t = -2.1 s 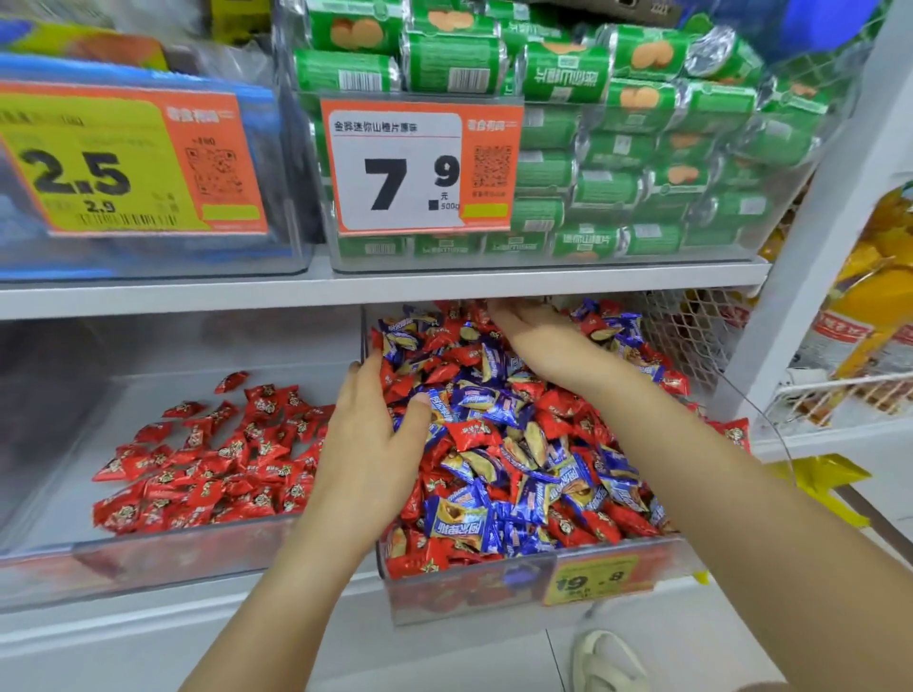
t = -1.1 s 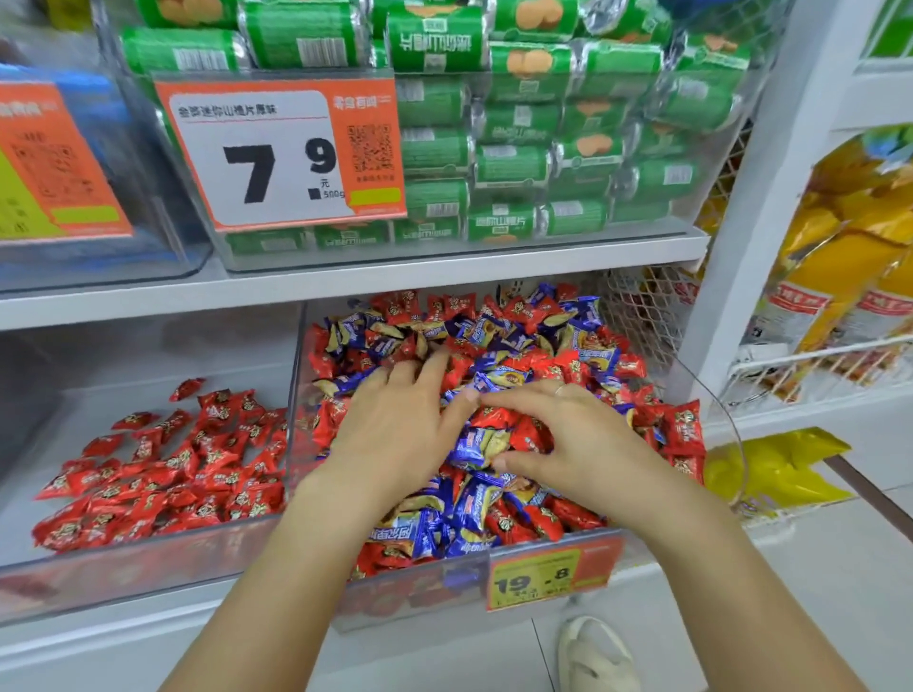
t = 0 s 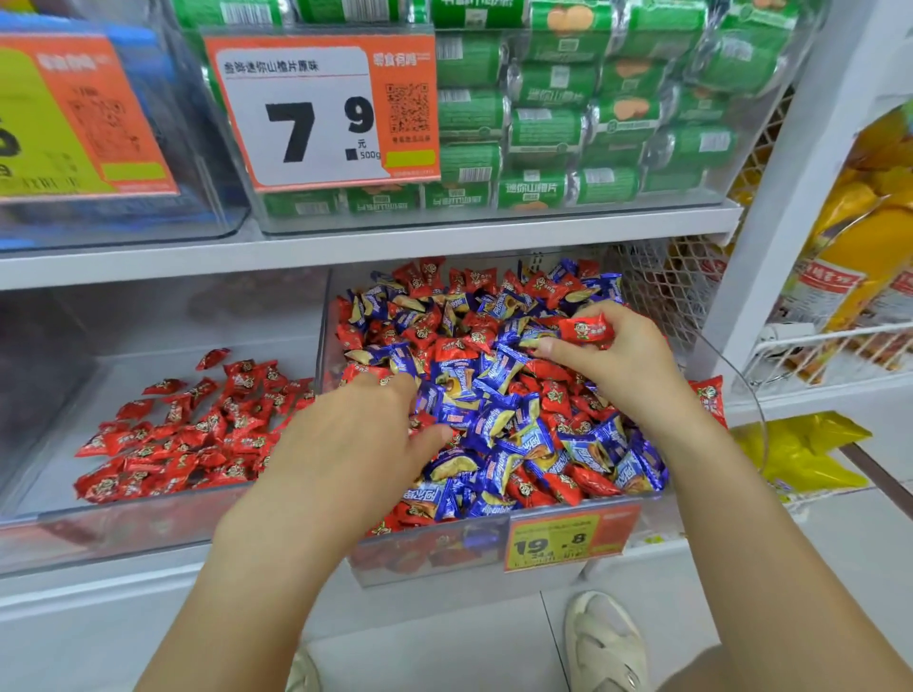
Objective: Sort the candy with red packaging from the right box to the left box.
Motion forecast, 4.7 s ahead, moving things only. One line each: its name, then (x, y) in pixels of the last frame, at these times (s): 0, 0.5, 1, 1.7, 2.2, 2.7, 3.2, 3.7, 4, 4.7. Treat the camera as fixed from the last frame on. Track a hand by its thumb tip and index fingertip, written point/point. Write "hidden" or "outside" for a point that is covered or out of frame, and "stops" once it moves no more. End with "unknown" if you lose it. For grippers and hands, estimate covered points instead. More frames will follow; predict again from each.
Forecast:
handful of red-wrapped candies: (417, 421) (433, 385) (467, 370) (551, 393) (489, 337) (184, 380) (147, 398) hidden hidden hidden
handful of red-wrapped candies: (585, 330) (638, 340) (618, 386) (611, 396) (606, 351) (319, 364) hidden hidden hidden hidden
left hand: (457, 409)/(420, 396) (459, 373)/(417, 372) (488, 359)/(459, 342) (576, 410)/(563, 344) (519, 351)/(509, 303) (230, 379)/(196, 349) (179, 393)/(171, 370) (374, 353)/(350, 328) (363, 354)/(347, 318) (354, 353)/(329, 307)
right hand: (537, 336)/(562, 335) (636, 285)/(636, 297) (596, 386)/(577, 354) (590, 405)/(568, 370) (584, 352)/(578, 331) (296, 361)/(283, 360) (196, 402)/(197, 374) (535, 372)/(521, 356) (483, 300)/(484, 280) (375, 351)/(376, 323)

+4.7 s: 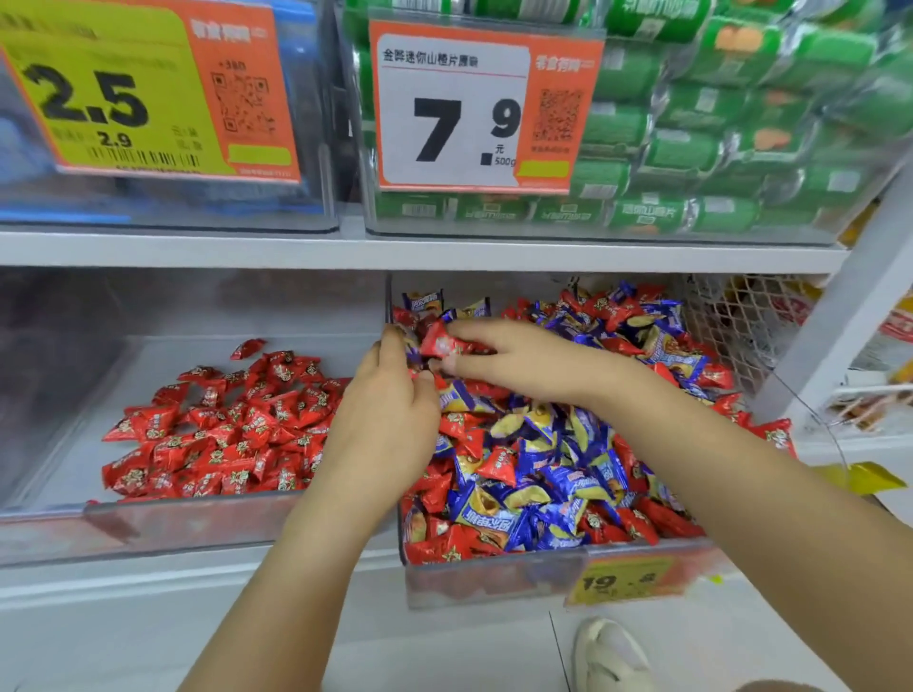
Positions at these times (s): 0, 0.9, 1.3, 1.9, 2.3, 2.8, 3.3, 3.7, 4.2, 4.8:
handful of red-wrapped candies: hidden (540, 405) (542, 410) (561, 417) (576, 423) (558, 380) (543, 344) (525, 371) (530, 376) (512, 366)
handful of red-wrapped candies: (445, 342) (570, 388) (588, 369) (635, 465) (763, 399) (673, 433) (690, 392) (696, 373) (627, 377) (674, 359)
left hand: (424, 361)/(396, 311) (576, 405)/(547, 375) (564, 412)/(545, 386) (580, 420)/(577, 426) (624, 437)/(579, 434) (573, 391)/(539, 342) (574, 357)/(560, 328) (548, 378)/(537, 346) (556, 384)/(544, 352) (540, 380)/(530, 338)
right hand: (441, 361)/(436, 330) (552, 405)/(539, 343) (585, 370)/(563, 352) (599, 486)/(583, 433) (704, 385)/(726, 398) (640, 445)/(628, 386) (672, 400)/(656, 374) (668, 375)/(664, 340) (621, 394)/(592, 336) (655, 363)/(647, 346)

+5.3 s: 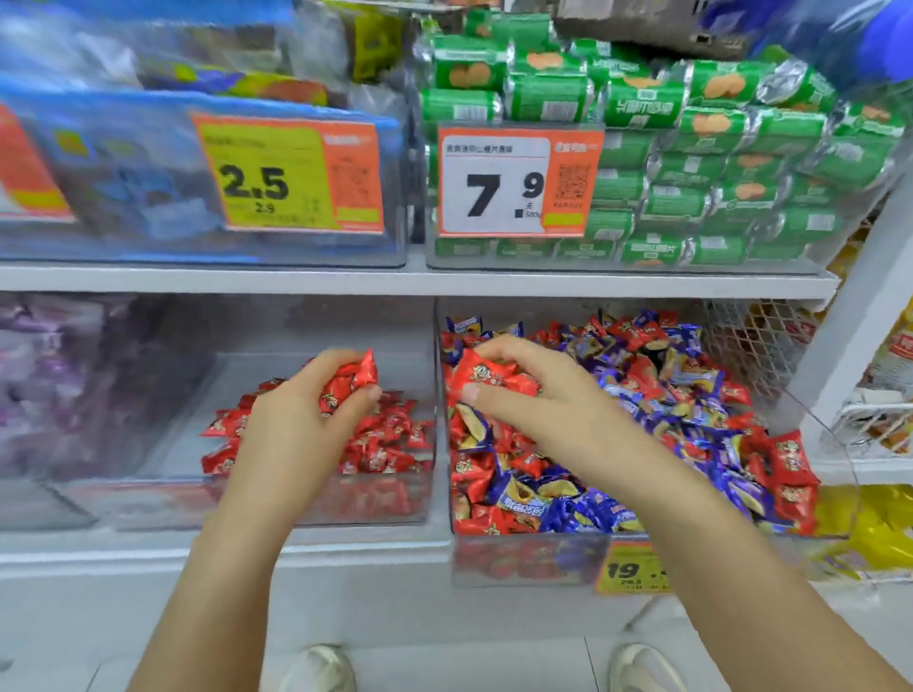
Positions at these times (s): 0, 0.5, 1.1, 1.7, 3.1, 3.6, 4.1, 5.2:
handful of red-wrapped candies: hidden hidden hidden hidden hidden (567, 424) (531, 410) (535, 402)
handful of red-wrapped candies: hidden hidden hidden hidden hidden (612, 433) (661, 406) (723, 377)
left hand: (381, 388)/(373, 359) (296, 388)/(295, 366) (463, 393)/(469, 370) (458, 385)/(450, 351) (550, 383)/(569, 364) (597, 461)/(589, 403) (549, 409)/(550, 399) (538, 408)/(540, 395)
right hand: (457, 386)/(461, 378) (403, 373)/(396, 367) (468, 461)/(455, 421) (603, 382)/(593, 370) (672, 380)/(654, 370) (592, 436)/(562, 398) (617, 398)/(614, 405) (683, 385)/(686, 377)

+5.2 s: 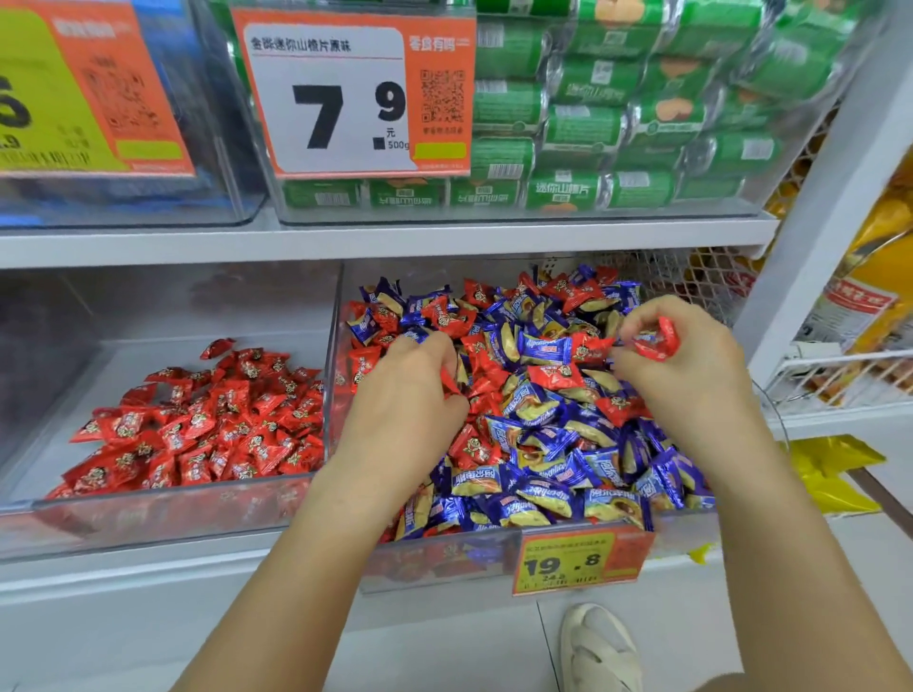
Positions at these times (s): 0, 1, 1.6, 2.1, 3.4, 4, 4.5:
handful of red-wrapped candies: (449, 380) (409, 358) (169, 377) (129, 411) hidden hidden hidden
handful of red-wrapped candies: (655, 340) (612, 313) (237, 334) hidden hidden hidden hidden
left hand: (454, 386)/(453, 372) (438, 360)/(423, 357) (219, 383)/(195, 376) (172, 406)/(157, 364) (355, 366)/(330, 324) (355, 362)/(332, 315) (350, 362)/(347, 331)
right hand: (614, 350)/(615, 342) (582, 332)/(590, 314) (212, 362)/(211, 340) (168, 387)/(175, 324) (473, 355)/(453, 346) (459, 350)/(468, 322) (419, 462)/(382, 376)

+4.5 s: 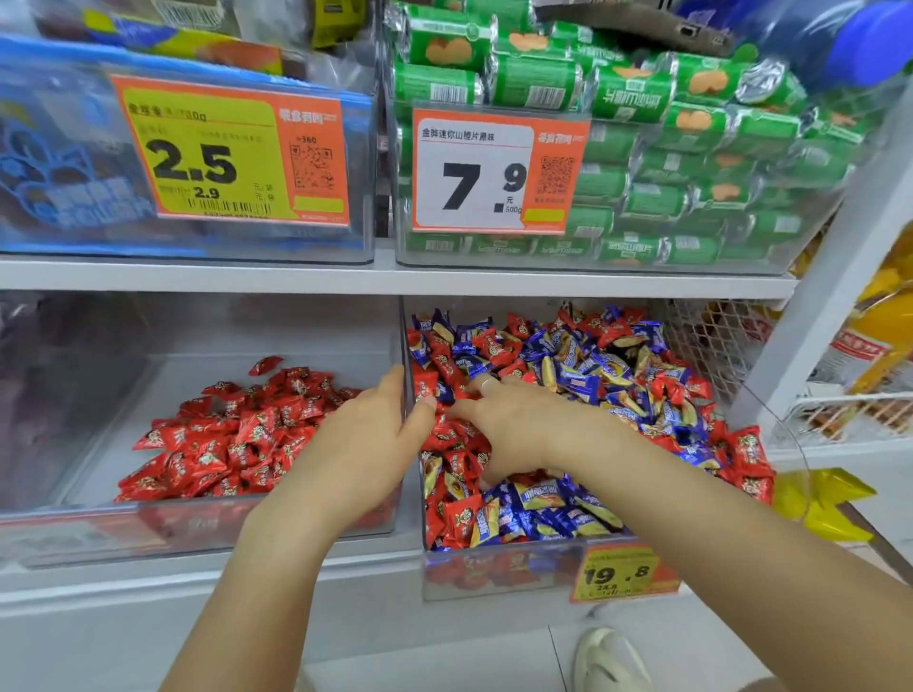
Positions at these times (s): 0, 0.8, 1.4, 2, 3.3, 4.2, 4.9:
handful of red-wrapped candies: hidden (551, 351) (527, 356) (645, 405) (358, 381) (373, 371) hidden
handful of red-wrapped candies: hidden hidden hidden (510, 431) (206, 376) hidden hidden
blue-wrapped candy: hidden hidden hidden hidden (265, 368) (312, 380) (285, 359)
left hand: (436, 384)/(423, 356) (439, 381)/(419, 351) (438, 385)/(416, 348) (510, 415)/(493, 395) (244, 348)/(265, 366) (258, 345)/(271, 326) (294, 369)/(301, 363)
right hand: (477, 479)/(439, 398) (522, 355)/(525, 351) (483, 360)/(499, 371) (609, 390)/(606, 399) (310, 382)/(320, 389) (332, 368)/(340, 374) (418, 391)/(400, 369)

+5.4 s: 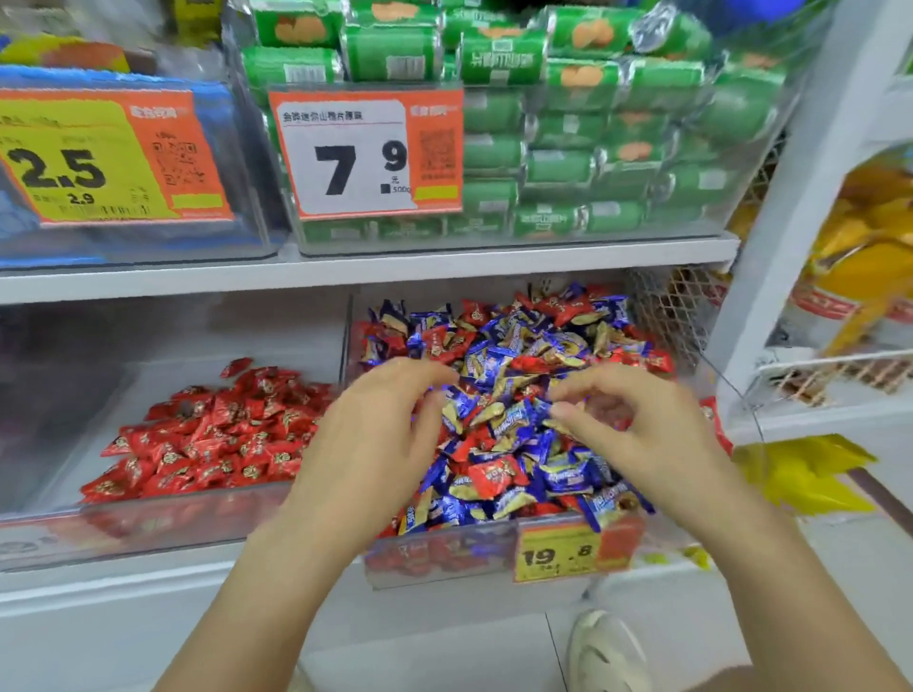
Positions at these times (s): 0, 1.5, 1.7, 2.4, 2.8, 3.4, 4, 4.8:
handful of red-wrapped candies: hidden (631, 397) (635, 403) (619, 487) (620, 504) (776, 427) (680, 417) (578, 453)
handful of red-wrapped candies: hidden hidden hidden (487, 437) (540, 486) (524, 468) (515, 490) hidden
left hand: (437, 390)/(454, 372) (583, 447)/(595, 438) (624, 518)/(610, 470) (495, 433)/(518, 435) (564, 494)/(561, 490) (552, 474)/(543, 479) (537, 505)/(566, 506) (458, 385)/(481, 384)
right hand: (546, 409)/(541, 404) (608, 407)/(619, 389) (618, 414)/(598, 385) (573, 495)/(560, 496) (569, 524)/(559, 510) (721, 404)/(720, 413) (713, 459)/(671, 417) (558, 444)/(525, 412)

